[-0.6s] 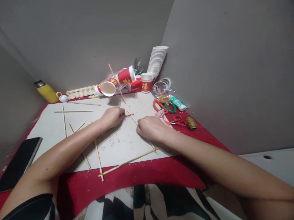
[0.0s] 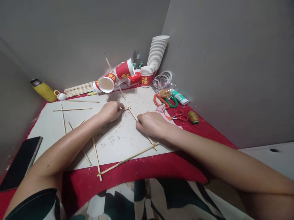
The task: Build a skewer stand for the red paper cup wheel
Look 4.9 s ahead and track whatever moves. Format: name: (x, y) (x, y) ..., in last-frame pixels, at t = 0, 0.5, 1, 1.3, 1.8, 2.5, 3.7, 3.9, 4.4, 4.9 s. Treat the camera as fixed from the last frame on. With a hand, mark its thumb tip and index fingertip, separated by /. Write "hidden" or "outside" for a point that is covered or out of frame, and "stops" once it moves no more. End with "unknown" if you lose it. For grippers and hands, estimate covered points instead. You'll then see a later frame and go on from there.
square wooden skewer frame: (119, 139) (119, 138) (118, 139) (117, 139) (116, 140) (115, 141) stops
left hand: (121, 111)/(124, 111) (119, 109)/(126, 107) (123, 107)/(125, 107) (122, 106)/(123, 105) stops
right hand: (140, 121)/(141, 124) (139, 120)/(140, 121) (138, 121)/(139, 123) (137, 121)/(139, 123) (137, 122)/(139, 126) (136, 124)/(139, 127) (170, 88)/(171, 90) (166, 90)/(170, 91) (172, 80)/(171, 80) (165, 82)/(165, 83)

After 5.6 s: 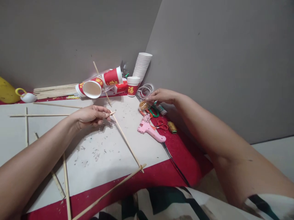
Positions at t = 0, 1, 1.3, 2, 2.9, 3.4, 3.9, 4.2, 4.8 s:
right hand: (145, 100)/(146, 103) (147, 96)/(149, 98) (150, 95)/(150, 97) (148, 98)/(149, 100) (149, 102)/(150, 104) (151, 98)/(152, 99) (150, 101)/(150, 100) (151, 98)/(151, 96) (154, 96)/(152, 94)

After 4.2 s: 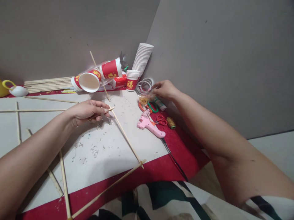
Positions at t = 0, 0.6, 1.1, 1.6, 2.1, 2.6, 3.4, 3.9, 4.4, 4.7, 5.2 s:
clear bag of rubber bands: (144, 99) (144, 99) (145, 100) (144, 99) (144, 100) (144, 99) (143, 99) (141, 100) (141, 100) (143, 87) (138, 88)
right hand: (151, 92)/(150, 90) (154, 90)/(152, 89) (149, 99)/(151, 98) (150, 92)/(152, 91) (146, 99)/(149, 99) (152, 88)/(155, 86) (149, 92)/(152, 90) (144, 97)/(146, 97) (145, 99)/(145, 99) (148, 88)/(148, 88) (142, 88)/(139, 88)

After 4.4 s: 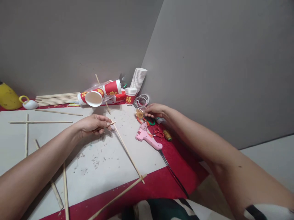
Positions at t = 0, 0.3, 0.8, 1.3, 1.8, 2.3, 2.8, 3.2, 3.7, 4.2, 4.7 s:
square wooden skewer frame: (97, 167) (97, 166) (97, 169) (98, 170) (101, 168) (102, 168) (105, 164) (107, 165) (108, 165) (111, 165) (112, 165)
clear bag of rubber bands: (140, 113) (141, 102) (137, 103) (133, 104) stops
yellow rubber band: hidden hidden hidden hidden (124, 121) (119, 121) (118, 120) (118, 121) (118, 121) (119, 120) (119, 119)
left hand: (111, 126)/(111, 124) (111, 126)/(111, 124) (111, 127)/(111, 124) (111, 125)/(111, 122) (113, 123)/(112, 121) (115, 123)/(115, 121) (116, 122)/(114, 120) (118, 123)/(115, 120) (120, 122)/(116, 120) stops
right hand: (143, 113)/(144, 113) (145, 104)/(145, 104) (140, 103)/(138, 103) (136, 107)/(134, 100) (122, 120)/(120, 118) (117, 121)/(120, 117) (119, 121)/(118, 119) (119, 122)/(118, 118) (119, 124)/(118, 117) (120, 121)/(120, 118) (119, 118)/(122, 119)

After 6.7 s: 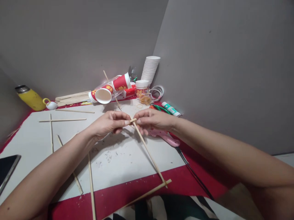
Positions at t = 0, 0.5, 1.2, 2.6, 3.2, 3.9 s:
right hand: (135, 124)/(134, 125) (137, 129)/(134, 127) (133, 126)/(135, 123) (139, 122)/(145, 122) (131, 118)/(136, 117) (132, 122)/(139, 125)

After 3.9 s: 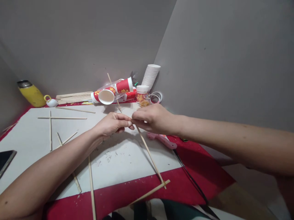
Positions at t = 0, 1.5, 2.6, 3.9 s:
left hand: (134, 125)/(134, 127) (135, 124)/(136, 126) (135, 126)/(135, 128) (137, 126)/(138, 122)
right hand: (135, 122)/(141, 126) (132, 117)/(136, 120) (137, 121)/(135, 124) (141, 119)/(143, 119)

